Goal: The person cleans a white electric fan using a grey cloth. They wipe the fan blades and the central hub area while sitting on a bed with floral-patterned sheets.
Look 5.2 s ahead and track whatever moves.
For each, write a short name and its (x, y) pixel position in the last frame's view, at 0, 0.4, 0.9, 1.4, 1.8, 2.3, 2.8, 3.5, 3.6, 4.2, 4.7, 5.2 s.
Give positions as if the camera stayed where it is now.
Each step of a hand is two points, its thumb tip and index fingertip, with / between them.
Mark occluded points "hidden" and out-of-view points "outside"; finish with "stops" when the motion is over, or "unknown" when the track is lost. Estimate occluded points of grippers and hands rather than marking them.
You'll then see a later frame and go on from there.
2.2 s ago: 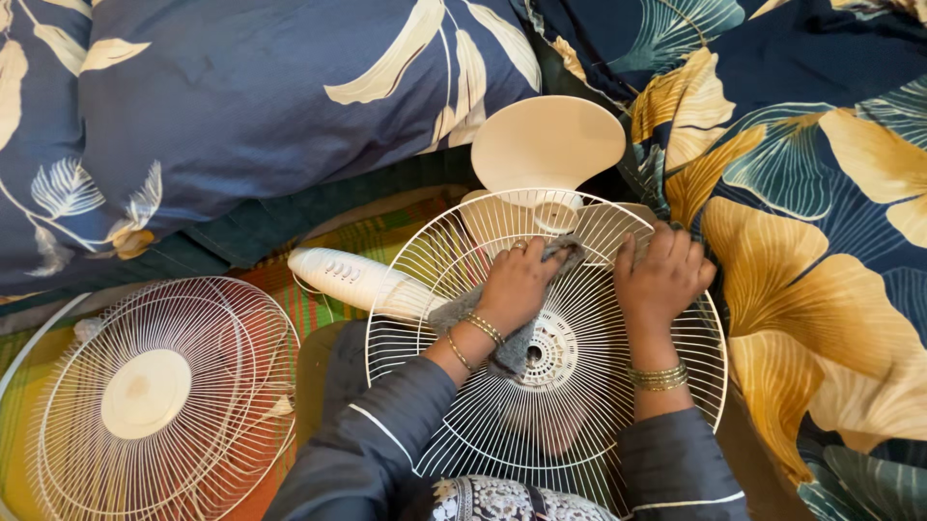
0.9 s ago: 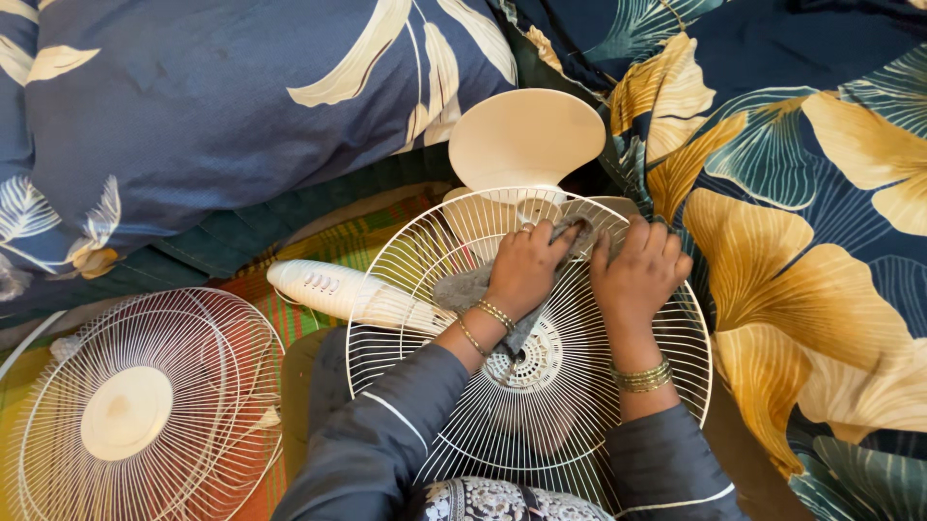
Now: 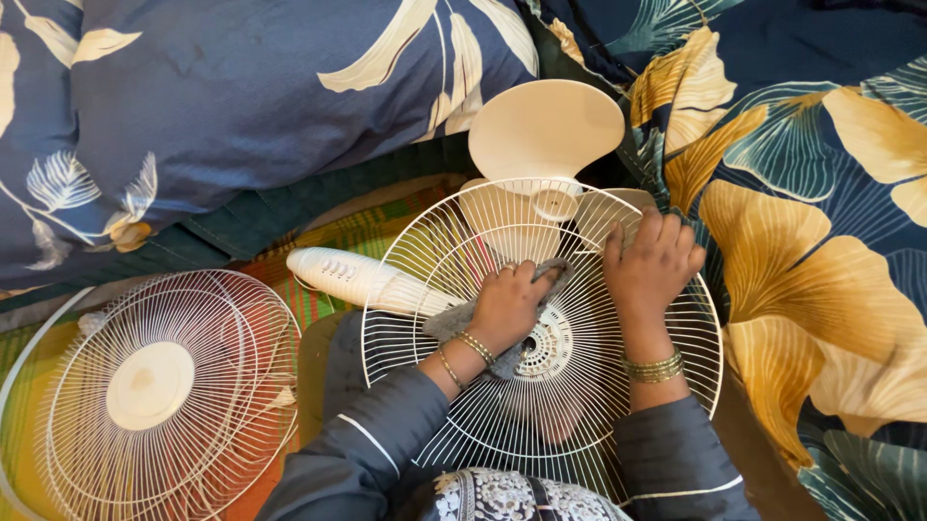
grey cloth: (497, 318) (493, 331) (489, 360) (497, 317) (504, 309) (524, 279) (517, 295) (491, 321) (490, 324) (482, 357) (480, 357) (505, 323)
left hand: (531, 297)/(552, 271) (525, 309)/(546, 287) (513, 342)/(531, 313) (541, 287)/(556, 266) (541, 276)/(561, 246) (567, 243)/(590, 207) (550, 256)/(568, 237) (538, 302)/(553, 276) (532, 302)/(551, 278) (502, 331)/(520, 311) (511, 323)/(523, 310) (526, 286)/(529, 271)

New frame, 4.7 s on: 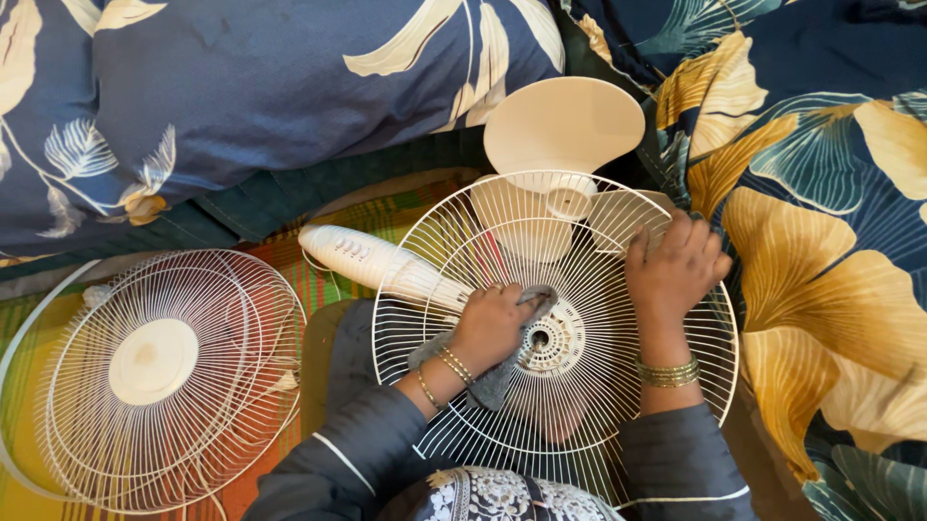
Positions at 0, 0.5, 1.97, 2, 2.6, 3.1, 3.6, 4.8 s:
grey cloth: (487, 350) (514, 318) (497, 358) (497, 358) (477, 355) (461, 379) (459, 402) (466, 396)
left hand: (520, 318)/(532, 306) (537, 282)/(541, 267) (518, 334)/(531, 310) (517, 334)/(533, 309) (487, 317)/(507, 286) (473, 340)/(490, 304) (461, 374)/(482, 338) (490, 363)/(501, 322)
right hand: (642, 229)/(676, 218) (638, 231)/(676, 215) (641, 232)/(676, 219) (642, 232)/(677, 219) (640, 235)/(675, 221) (647, 236)/(680, 222) (647, 240)/(679, 224) (666, 238)/(698, 218)

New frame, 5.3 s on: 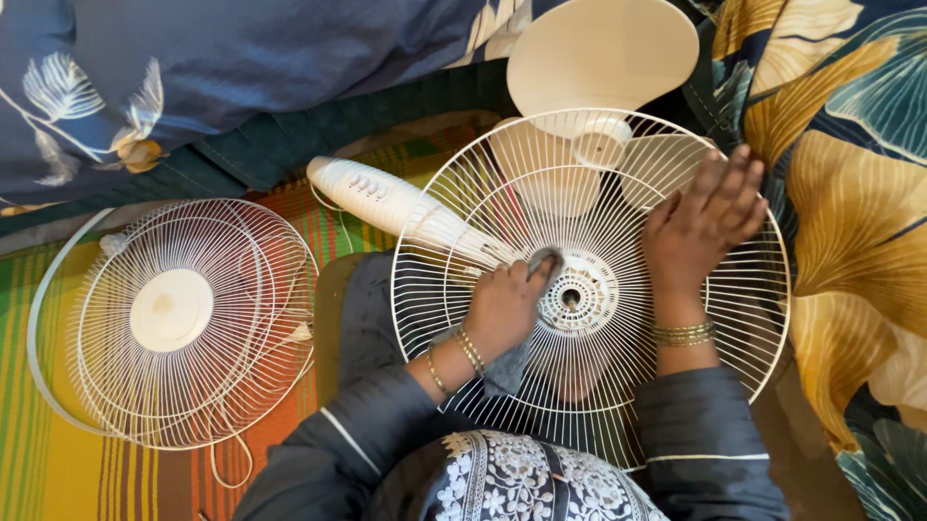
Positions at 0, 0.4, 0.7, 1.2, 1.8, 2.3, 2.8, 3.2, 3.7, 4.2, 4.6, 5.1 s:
grey cloth: (507, 333) (496, 364) (495, 364) (511, 316) (509, 289) (495, 304) (473, 335) (468, 356) (473, 353) (495, 279) (492, 292) (491, 304)
left hand: (526, 296)/(546, 257) (505, 344)/(513, 297) (500, 338)/(514, 297) (526, 272)/(539, 234) (511, 251)/(518, 215) (497, 268)/(499, 227) (472, 295)/(474, 256) (462, 320)/(467, 291) (474, 321)/(476, 304) (511, 240)/(515, 210) (507, 250)/(503, 218) (495, 265)/(489, 233)
right hand: (684, 194)/(719, 153) (598, 200)/(629, 153) (557, 226)/(566, 178) (558, 228)/(566, 181) (545, 229)/(550, 183) (547, 230)/(551, 185) (547, 228)/(552, 185) (547, 230)/(551, 186) (541, 241)/(536, 199) (544, 240)/(537, 203) (546, 235)/(537, 207) (559, 228)/(550, 216)

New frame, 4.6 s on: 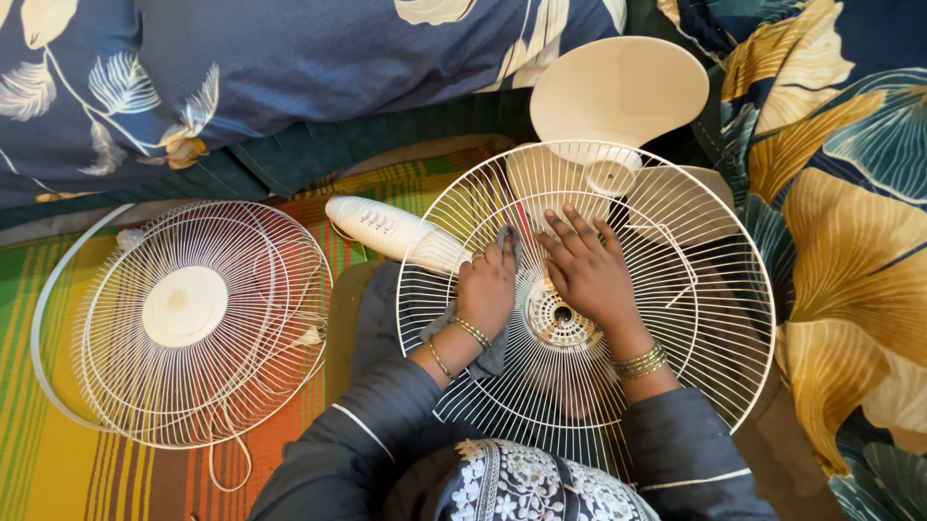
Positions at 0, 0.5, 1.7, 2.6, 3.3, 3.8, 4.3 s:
grey cloth: (487, 313) (484, 325) (474, 349) (478, 356) (481, 361) (481, 359) (487, 340)
white fan body with wire grille: (563, 314) (561, 314) (562, 315) (570, 319) (571, 324) (590, 330) (607, 352)
left hand: (504, 273)/(502, 241) (491, 286)/(487, 255) (470, 323)/(471, 281) (471, 334)/(472, 296) (472, 336)/(474, 299) (477, 328)/(451, 283) (479, 315)/(451, 271)
right hand: (545, 260)/(538, 233) (558, 254)/(549, 242) (578, 288)/(588, 255) (586, 326)/(591, 293) (585, 334)/(591, 301) (578, 334)/(589, 327) (592, 358)/(607, 352)

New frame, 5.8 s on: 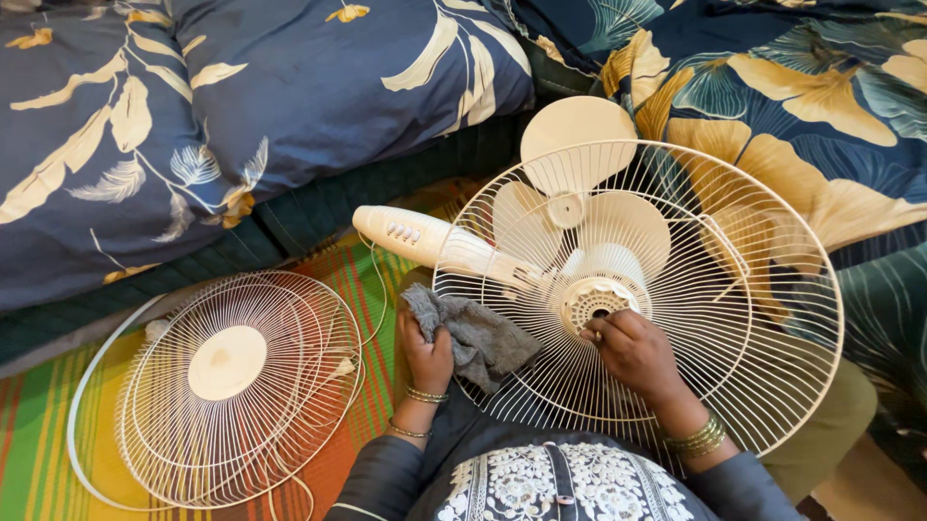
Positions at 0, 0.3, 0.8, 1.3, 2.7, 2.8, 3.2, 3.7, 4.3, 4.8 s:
grey cloth: (471, 336) (467, 335) (458, 337) (458, 325) (465, 341) (469, 344) (452, 324) (449, 327) (442, 349) (446, 350)
white fan body with wire grille: (600, 313) (587, 305) (574, 289) (567, 277) (557, 252) (554, 247) (546, 236) (540, 235) (525, 259) (526, 270)
left hand: (440, 325)/(424, 299) (431, 325)/(419, 303) (427, 330)/(412, 307) (430, 319)/(421, 300) (436, 342)/(421, 319) (440, 345)/(424, 321) (414, 320)/(399, 297) (411, 323)/(400, 302) (404, 346)/(391, 322) (408, 345)/(395, 319)
right hand: (586, 335)/(591, 327) (580, 324)/(582, 316) (571, 305)/(571, 295) (569, 289)/(564, 279) (558, 258)/(560, 256) (555, 252)/(557, 250) (543, 232)/(550, 232) (537, 233)/(541, 230) (531, 261)/(531, 254) (619, 233)/(642, 226)

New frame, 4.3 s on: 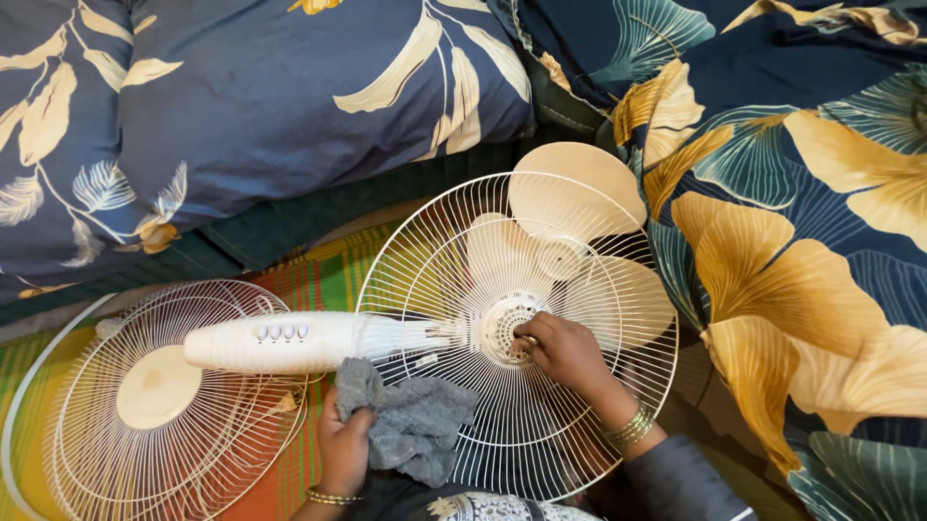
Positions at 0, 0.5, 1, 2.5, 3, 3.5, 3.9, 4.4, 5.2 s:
grey cloth: (410, 418) (412, 424) (389, 415) (396, 390) (346, 363) (576, 225) (576, 247) (566, 255) (564, 254)
white fan body with wire grille: (517, 331) (520, 336) (502, 338) (539, 328) (536, 328) (549, 339) stops
left hand: (368, 412)/(358, 382) (370, 416)/(360, 382) (342, 396)/(331, 366) (352, 376)/(341, 332) (305, 347)/(283, 302) (572, 247)/(590, 217) (633, 254)/(648, 223) (623, 258)/(629, 237) (621, 254)/(627, 230)
right hand: (519, 343)/(521, 333) (641, 311)/(672, 305) (652, 313)/(664, 291) (714, 307)/(723, 307) (720, 309)/(739, 288) (769, 292)/(772, 294) (749, 285)/(752, 276) (752, 285)/(755, 278) (763, 286)/(762, 277)

